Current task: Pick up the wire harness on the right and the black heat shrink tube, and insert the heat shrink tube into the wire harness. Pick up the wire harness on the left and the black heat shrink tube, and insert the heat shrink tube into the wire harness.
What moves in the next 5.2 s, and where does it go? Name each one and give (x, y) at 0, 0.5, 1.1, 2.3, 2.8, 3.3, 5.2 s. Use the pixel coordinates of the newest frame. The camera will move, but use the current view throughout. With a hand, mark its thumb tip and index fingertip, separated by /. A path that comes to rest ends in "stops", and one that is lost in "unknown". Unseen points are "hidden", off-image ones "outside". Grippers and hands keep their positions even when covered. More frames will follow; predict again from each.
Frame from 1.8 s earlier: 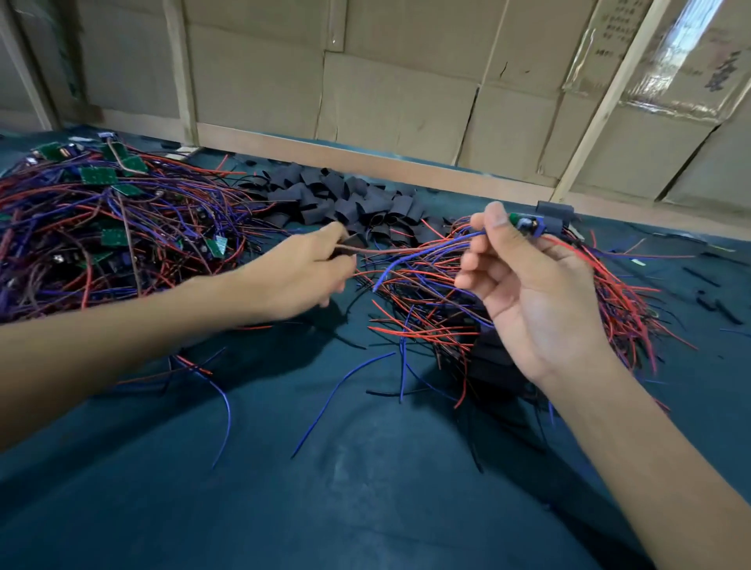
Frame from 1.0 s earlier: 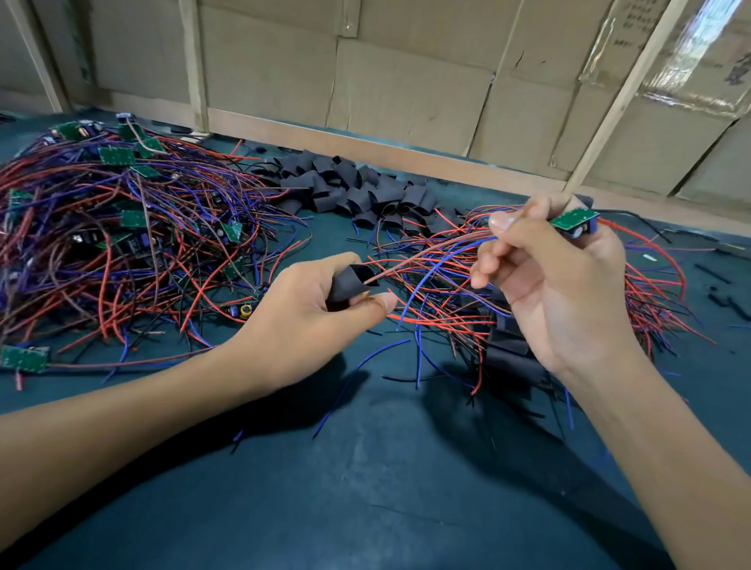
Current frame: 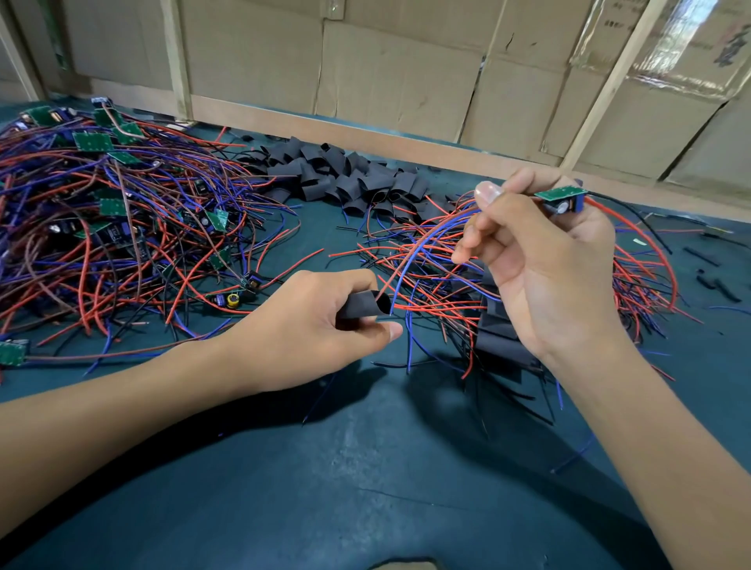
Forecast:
wire harness with green circuit board: (561, 197) (548, 202) (498, 250) (384, 254) (382, 270) (387, 278) hidden
black heat shrink tube: (364, 306) (364, 304) (364, 283) (361, 261) (366, 276) hidden hidden
left hand: (395, 325)/(350, 326) (404, 317)/(363, 330) (394, 287)/(358, 293) (372, 261)/(344, 248) (376, 273)/(350, 264) (375, 274)/(363, 261) (271, 294)/(284, 278)
right hand: (476, 196)/(502, 198) (468, 198)/(489, 198) (418, 253)/(440, 248) (406, 248)/(409, 244) unknown

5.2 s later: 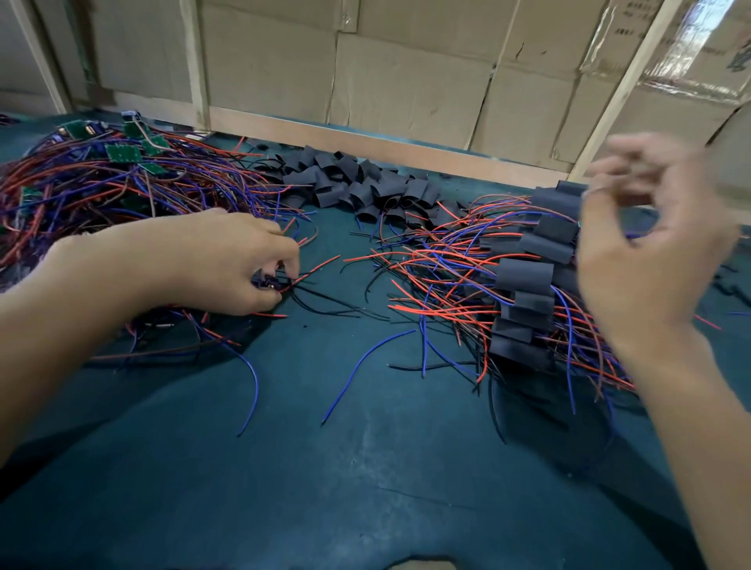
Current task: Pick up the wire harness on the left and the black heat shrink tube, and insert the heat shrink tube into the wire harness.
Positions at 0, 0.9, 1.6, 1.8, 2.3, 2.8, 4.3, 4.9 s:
wire harness with green circuit board: (272, 280) (363, 260) (414, 253) (448, 235) (472, 230) (541, 237) (537, 251) (559, 253)
left hand: (288, 298)/(300, 282) (372, 273)/(388, 226) (391, 277)/(396, 234) (372, 258)/(381, 235) (363, 261)/(377, 250) (367, 243)/(364, 250) (348, 185)/(344, 174) (359, 264)/(331, 253)
right hand: (610, 173)/(612, 140) (413, 295)/(413, 316) (412, 271)/(408, 259) (432, 252)/(434, 246) (438, 250)/(428, 242) (449, 228)/(436, 227) (455, 252)/(459, 252) (452, 242)/(453, 241)

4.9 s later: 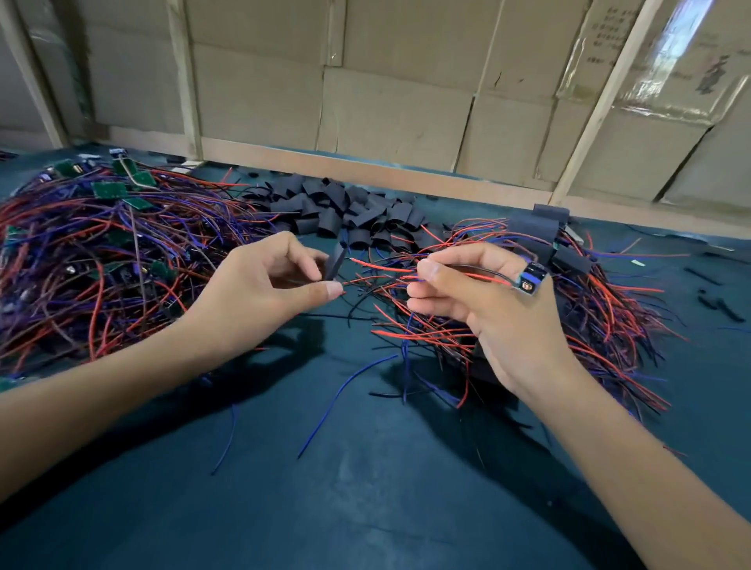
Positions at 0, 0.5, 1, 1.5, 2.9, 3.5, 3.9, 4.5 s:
wire harness with green circuit board: (529, 279) (554, 270) (545, 275) (548, 271) (494, 302) (543, 276) (523, 290) (468, 261)
black heat shrink tube: (334, 262) (339, 292) (349, 311) (348, 306) (356, 315) (355, 304) (359, 307) (339, 293)
left hand: (337, 292)/(310, 281) (341, 320)/(352, 271) (351, 333)/(367, 288) (352, 334)/(365, 285) (353, 330)/(347, 318) (355, 323)/(359, 300) (363, 332)/(355, 301) (342, 306)/(332, 303)
right hand: (426, 269)/(428, 268) (429, 270)/(441, 264) (427, 272)/(435, 268) (429, 278)/(434, 270) (384, 311)/(390, 305) (425, 270)/(428, 263) (409, 283)/(418, 279) (421, 274)/(411, 256)

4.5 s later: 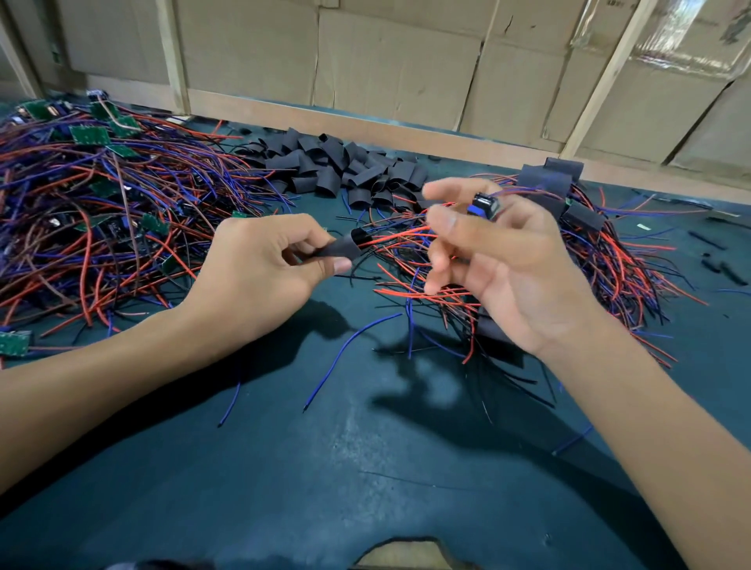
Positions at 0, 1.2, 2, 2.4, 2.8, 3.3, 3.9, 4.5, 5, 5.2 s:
wire harness with green circuit board: (482, 208) (458, 208) (415, 228) (413, 228) (409, 227) (395, 238) (391, 242) (395, 254) (397, 247) (388, 249)
black heat shrink tube: (343, 248) (348, 236) (364, 250) (362, 248) (357, 243) (353, 228) (356, 234) (361, 246) stops
left hand: (346, 262)/(335, 258) (349, 259)/(339, 225) (361, 269)/(348, 235) (362, 267)/(350, 234) (357, 264)/(346, 223) (337, 241)/(340, 196) (339, 241)/(341, 208) (343, 247)/(347, 217) (346, 250)/(348, 220) (348, 257)/(349, 224)
right hand: (432, 222)/(421, 204) (437, 222)/(417, 203) (423, 228)/(406, 225) (428, 224)/(422, 215) (432, 239)/(419, 214) (411, 260)/(406, 225) (408, 258)/(403, 230) (406, 264)/(401, 239) (400, 243)/(403, 236) (389, 244)/(396, 241)

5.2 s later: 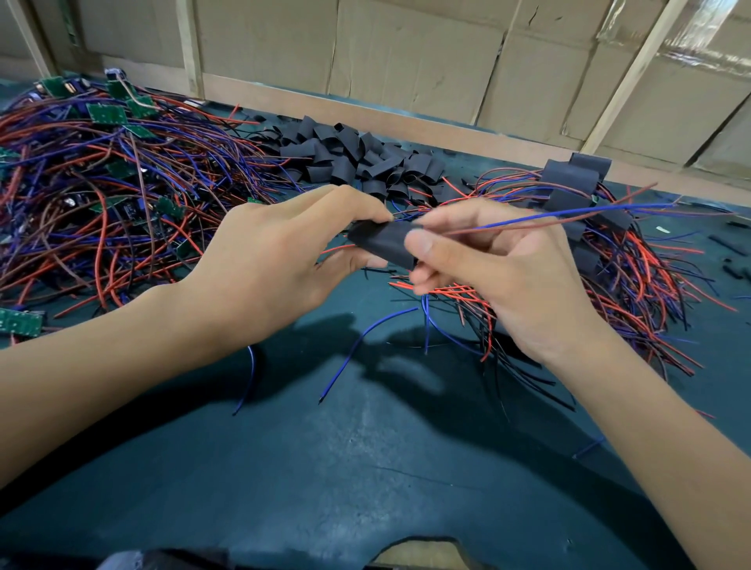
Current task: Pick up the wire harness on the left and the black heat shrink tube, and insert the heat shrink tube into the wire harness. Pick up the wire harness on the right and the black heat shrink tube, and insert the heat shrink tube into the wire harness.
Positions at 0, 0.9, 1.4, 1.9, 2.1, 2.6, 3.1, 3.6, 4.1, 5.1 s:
wire harness with green circuit board: (411, 241) (587, 174) (580, 180) stops
black heat shrink tube: (385, 242) (579, 171) stops
red and black wire harness with yellow coil: hidden (297, 250) (308, 219) (358, 237) (382, 261) (417, 215) (387, 228) (378, 319) (362, 331) (485, 266)
left hand: (370, 247)/(371, 214) (318, 243)/(303, 248) (321, 207)/(317, 210) (362, 232)/(356, 231) (382, 257)/(374, 251) (370, 266)/(376, 206) (339, 214)/(341, 217) (383, 185)/(372, 223) (356, 173)/(331, 174) (376, 202)/(375, 199)
right hand: (414, 235)/(420, 232) (620, 171)/(628, 174) (723, 192)/outside (409, 265)/(418, 207) (412, 267)/(399, 253) (512, 184)/(496, 187) (493, 212)/(483, 206) (403, 262)/(394, 233) (350, 337)/(360, 324) (456, 202)/(458, 235)

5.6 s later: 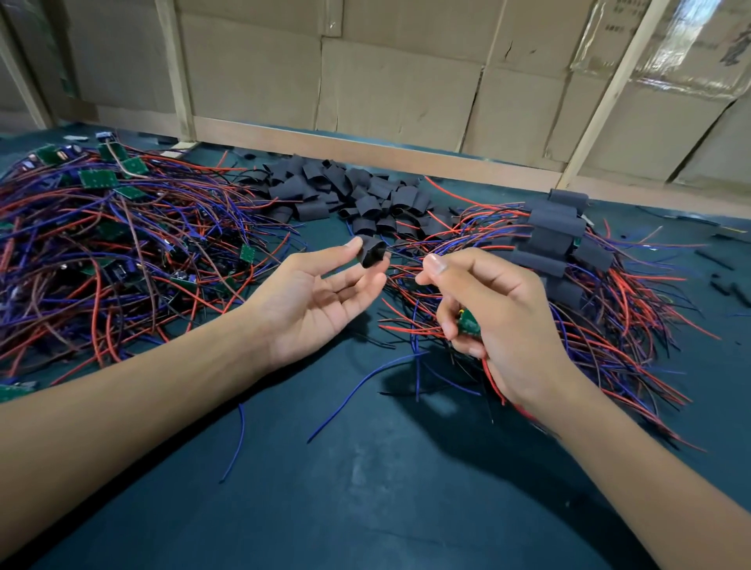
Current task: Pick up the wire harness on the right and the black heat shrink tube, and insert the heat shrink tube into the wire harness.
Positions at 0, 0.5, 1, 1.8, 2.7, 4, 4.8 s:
red and black wire harness with yellow coil: (468, 321) (463, 320) (444, 344) (422, 272) (412, 289) (422, 284) (410, 284)
black heat shrink tube: (373, 250) (365, 242) (352, 230) (369, 235) (380, 251) (392, 273) (389, 274)
left hand: (366, 249)/(368, 250) (359, 241)/(367, 241) (357, 243)/(357, 220) (360, 231)/(345, 208) (375, 255)/(373, 241) (375, 252)/(395, 253) (369, 249)/(391, 253)
right hand: (438, 256)/(422, 279) (438, 256)/(425, 278) (396, 308)/(404, 279) (423, 287)/(401, 272) (400, 311)/(423, 291) (415, 299)/(425, 283) (422, 290)/(429, 281)

